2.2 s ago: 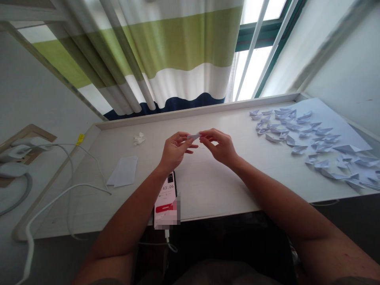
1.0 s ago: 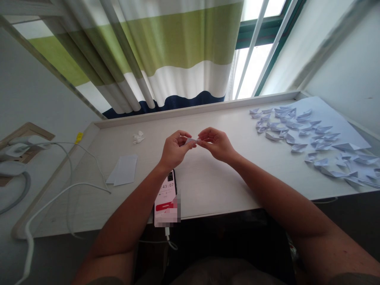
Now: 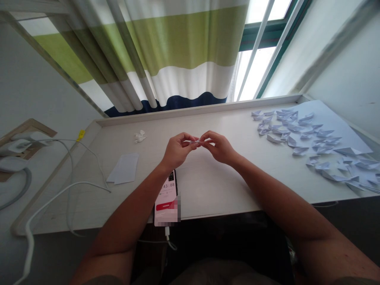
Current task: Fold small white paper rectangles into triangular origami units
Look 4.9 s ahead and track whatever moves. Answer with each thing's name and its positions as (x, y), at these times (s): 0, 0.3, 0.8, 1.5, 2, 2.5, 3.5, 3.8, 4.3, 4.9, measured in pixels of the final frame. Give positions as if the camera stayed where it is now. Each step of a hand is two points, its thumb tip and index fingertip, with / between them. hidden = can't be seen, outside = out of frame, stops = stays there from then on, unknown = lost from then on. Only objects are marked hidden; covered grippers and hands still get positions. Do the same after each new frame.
small folded white origami paper: (197, 142) (196, 143) (194, 142) (193, 143) (192, 143) (193, 145) (197, 134) (198, 136) stops
left hand: (202, 144)/(195, 142) (202, 145)/(201, 143) (202, 144)/(198, 139) (201, 144)/(193, 137) (200, 147)/(194, 139) (200, 148)/(195, 139) (194, 136)/(190, 134) (195, 137)/(193, 136) (197, 139)/(194, 139) (198, 141)/(195, 140)
right hand: (197, 143)/(200, 145) (197, 144)/(200, 146) (197, 145)/(202, 136) (198, 143)/(199, 144) (197, 144)/(198, 150) (197, 146)/(200, 151) (203, 134)/(205, 141) (200, 137)/(198, 139) (199, 137)/(200, 142) (202, 135)/(202, 138)

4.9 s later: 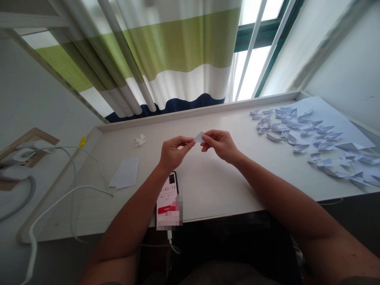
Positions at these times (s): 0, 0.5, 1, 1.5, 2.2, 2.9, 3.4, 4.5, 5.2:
left hand: (197, 143)/(194, 141) (198, 145)/(195, 147) (197, 142)/(192, 136) (200, 146)/(196, 136) (203, 148)/(200, 138) (204, 147)/(202, 135) (201, 145)/(199, 134) (203, 146)/(190, 133) (200, 141)/(196, 143)
right hand: (200, 137)/(201, 139) (199, 141)/(198, 140) (201, 137)/(199, 140) (197, 143)/(199, 148) (197, 147)/(199, 146) (201, 144)/(197, 140) (196, 145)/(198, 139) (198, 139)/(196, 141) (197, 144)/(194, 137)

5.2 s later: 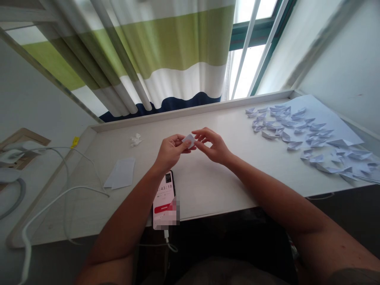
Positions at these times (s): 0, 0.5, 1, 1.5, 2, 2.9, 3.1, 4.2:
right hand: (193, 142)/(190, 136) (192, 146)/(189, 143) (195, 137)/(198, 138) (192, 139)/(194, 138) (192, 138)/(195, 141) (193, 139)/(194, 138) (190, 144)/(193, 141) (194, 138)/(195, 136)

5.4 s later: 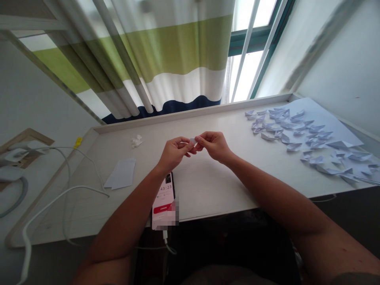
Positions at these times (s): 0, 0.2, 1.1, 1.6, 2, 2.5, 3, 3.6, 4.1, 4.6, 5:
left hand: (198, 142)/(194, 145) (196, 143)/(193, 144) (198, 144)/(197, 136) (197, 144)/(196, 134) (196, 144)/(196, 135) (190, 137)/(190, 134) (196, 139)/(193, 135) (194, 139)/(194, 136) (196, 142)/(193, 140) (192, 136)/(188, 137) (195, 140)/(193, 141)

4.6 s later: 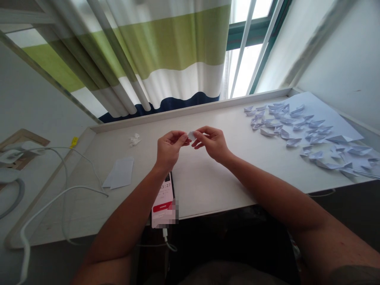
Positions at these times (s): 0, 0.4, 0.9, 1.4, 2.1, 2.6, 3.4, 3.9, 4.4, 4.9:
left hand: (190, 134)/(186, 135) (193, 137)/(191, 139) (189, 134)/(188, 131) (195, 139)/(186, 139) (193, 140)/(185, 140) (195, 140)/(184, 138) (194, 139)/(187, 135) (194, 139)/(191, 137) (194, 141)/(190, 139) (191, 143)/(190, 139)
right hand: (193, 132)/(194, 136) (189, 138)/(191, 141) (196, 128)/(197, 128) (191, 141)/(200, 137) (190, 142)/(189, 141) (190, 141)/(193, 135) (191, 135)/(194, 133) (189, 138)/(192, 137) (187, 142)/(190, 140) (188, 141)/(189, 140)

